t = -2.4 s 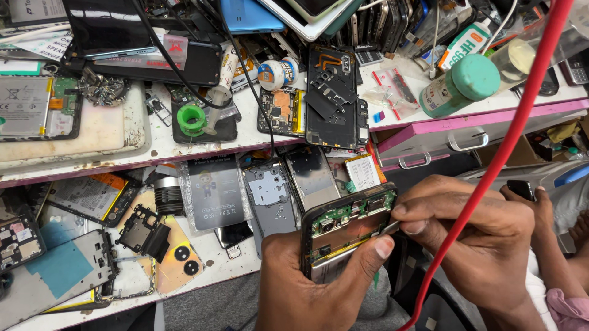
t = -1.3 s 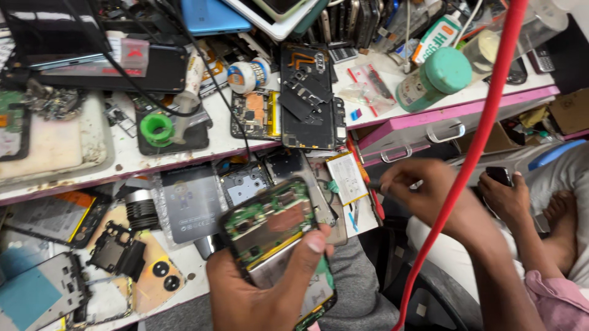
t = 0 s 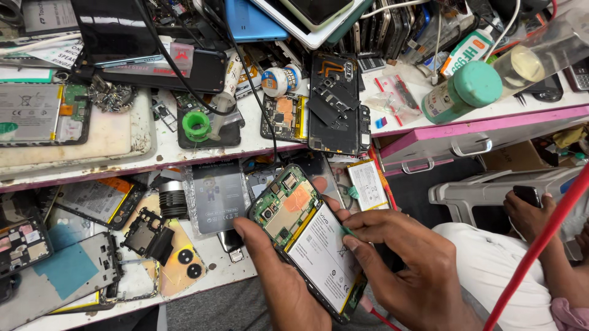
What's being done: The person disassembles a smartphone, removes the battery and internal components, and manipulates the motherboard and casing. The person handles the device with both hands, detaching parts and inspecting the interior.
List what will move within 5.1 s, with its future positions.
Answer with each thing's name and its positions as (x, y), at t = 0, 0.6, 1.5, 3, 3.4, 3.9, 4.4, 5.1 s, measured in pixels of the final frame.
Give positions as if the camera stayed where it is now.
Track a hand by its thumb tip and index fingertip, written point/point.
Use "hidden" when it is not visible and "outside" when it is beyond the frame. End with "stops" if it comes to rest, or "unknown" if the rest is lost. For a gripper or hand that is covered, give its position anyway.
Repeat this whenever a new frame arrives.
opened smartphone frame with motherboard: (311, 241) (289, 236) (287, 243) (292, 256) (331, 251) (285, 229) (292, 228) (292, 231)
white phone battery with yellow edges: (324, 257) (327, 249) (381, 184) (324, 187) stops
red charging cable: (538, 244) (534, 257) (531, 177) (503, 266) (538, 268) (495, 182) (507, 184) (523, 185)
left hand: (232, 224)/(311, 185) (217, 221)/(296, 182) (207, 213)/(297, 191) (215, 213)/(313, 196) (260, 206)/(351, 198) (261, 186)/(290, 184) (269, 186)/(295, 179) (280, 199)/(291, 180)
right hand: (354, 241)/(358, 235) (370, 236)/(370, 234) (403, 182)/(400, 166) (355, 190)/(353, 175) (498, 200)/(436, 249) (412, 201)/(407, 197) (383, 229)/(377, 205) (390, 230)/(396, 219)

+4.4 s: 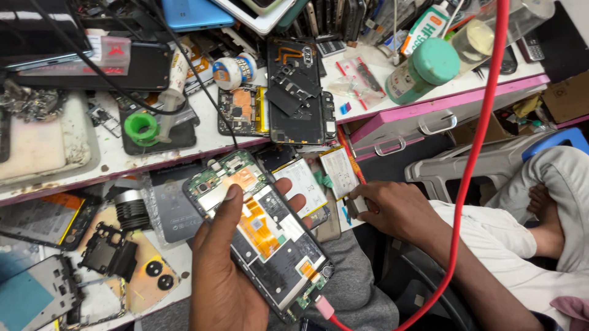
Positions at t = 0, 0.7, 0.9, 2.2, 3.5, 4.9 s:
opened smartphone frame with motherboard: (260, 234) (260, 239) (253, 241) (311, 247) (319, 249) (323, 251)
thin metal pry blade: (352, 207) (359, 213) (372, 196) (305, 227) (322, 235) (306, 234)
red charging cable: (471, 165) (486, 167) (486, 166) (504, 284) (475, 263) (500, 304)
left hand: (229, 193)/(260, 181) (241, 207)/(255, 183) (256, 213)/(261, 181) (324, 227)/(329, 200) (331, 233)/(339, 207) (321, 235)/(336, 200)
right hand: (361, 219)/(353, 195) (367, 219)/(372, 207) (383, 206)/(387, 203) (342, 220)/(329, 207) (351, 233)/(340, 214) (334, 224)/(330, 211)

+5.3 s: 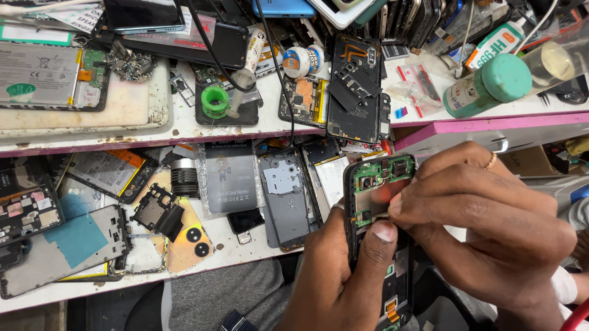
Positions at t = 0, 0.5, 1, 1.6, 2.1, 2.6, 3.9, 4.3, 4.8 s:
opened smartphone frame with motherboard: (380, 241) (388, 245) (392, 248) (391, 248) (346, 242) (299, 218) (291, 201) (290, 198) (282, 201)
thin metal pry blade: (383, 216) (395, 225) (400, 229) (399, 230) (444, 169) (395, 238) (371, 278) (370, 259) (367, 256)
red charging cable: (578, 318) hidden hidden hidden (575, 317) (526, 251) (514, 287) (512, 287) (503, 281)
left hand: (386, 224)/(395, 192) (399, 230)/(396, 205) (405, 233)/(394, 211) (405, 235)/(395, 208) (354, 214)/(365, 191) (223, 174)/(317, 159) (207, 188)/(316, 156) (207, 184)/(310, 148) (196, 191)/(305, 156)
right hand: (398, 213)/(403, 200) (409, 225)/(415, 215) (414, 228)/(417, 221) (415, 230)/(419, 222) (458, 160)/(445, 147) (406, 225)/(396, 212) (378, 259)/(380, 254) (382, 247)/(386, 241) (381, 242)/(382, 242)

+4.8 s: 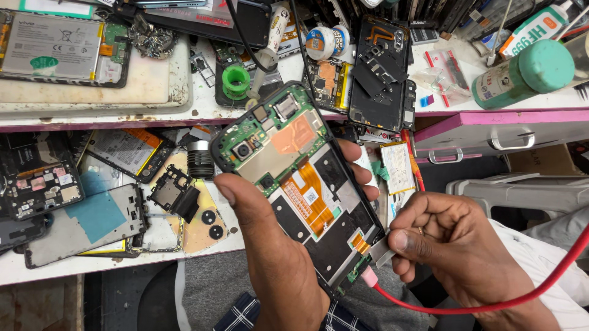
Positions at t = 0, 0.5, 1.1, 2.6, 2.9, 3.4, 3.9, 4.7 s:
opened smartphone frame with motherboard: (302, 190) (292, 188) (200, 199) (344, 186) (342, 187) (322, 190) (328, 191) (370, 205)
thin metal pry blade: (382, 251) (399, 221) hidden hidden hidden (411, 168) (399, 203) hidden
red charging cable: (543, 287) (555, 243) (334, 134) (556, 195) (564, 197) (525, 186) (548, 191) outside
left hand: (215, 176)/(327, 145) (219, 165)/(322, 142) (274, 140)/(352, 136) (288, 131)/(352, 134) (287, 134)/(350, 138) (259, 138)/(324, 131) (265, 138)/(329, 128) (317, 147)/(376, 146)
right hand: (397, 237)/(398, 237) (413, 210)/(394, 215) (264, 272)/(252, 265) (387, 232)/(378, 226) (390, 228)/(384, 228) (418, 171)/(411, 163) (408, 202)/(400, 194) (412, 207)/(414, 189)

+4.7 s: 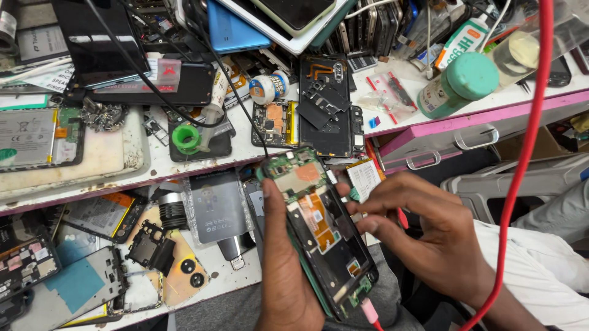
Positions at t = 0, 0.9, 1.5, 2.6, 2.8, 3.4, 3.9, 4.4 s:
opened smartphone frame with motherboard: (319, 232) (343, 237) (342, 235) (317, 226) (314, 226) (323, 222) (310, 209) (336, 196)
green-backed display panel: (308, 271) (336, 284) hidden hidden hidden (292, 229) (279, 219) (301, 220)
red charging cable: (520, 175) (554, 170) (553, 170) (534, 186) (524, 185) (533, 207) (531, 290) (523, 293)
left hand: (259, 188)/(319, 175) (297, 186)/(351, 178) (298, 183)/(358, 176) (258, 181)/(325, 176) (258, 179)/(319, 173) (277, 184)/(312, 167) (276, 181)/(300, 171) (251, 182)/(306, 171)
right hand: (364, 224)/(362, 208) (351, 211)/(347, 202) (353, 214)/(345, 201) (369, 240)/(364, 235) (365, 236)/(365, 233) (362, 239)/(364, 183) (360, 300)/(342, 176) (376, 263)/(354, 174)

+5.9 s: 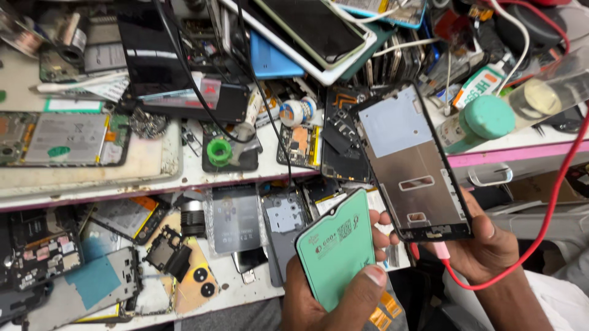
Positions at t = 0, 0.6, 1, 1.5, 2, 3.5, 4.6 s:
opened smartphone frame with motherboard: (411, 164) (404, 172) (393, 169) (351, 204) (252, 210) (278, 238) (288, 244)
green-backed display panel: (341, 257) (302, 266) (316, 245) (321, 230) (267, 268) hidden hidden
red charging cable: (548, 216) (535, 144) (532, 150) outside (453, 152) (452, 161) (402, 106)
left hand: (374, 270)/(373, 217) (325, 262)/(335, 230) (339, 220)/(328, 208) (365, 236)/(340, 181) (262, 244)/(259, 166) (283, 259)/(285, 177) (279, 287)/(296, 192)
right hand: (488, 222)/(414, 187) (476, 187)/(410, 173) (471, 204)/(397, 176) (376, 307)/(386, 199) (423, 273)/(420, 250) (401, 287)/(392, 260) (391, 205)/(385, 182)

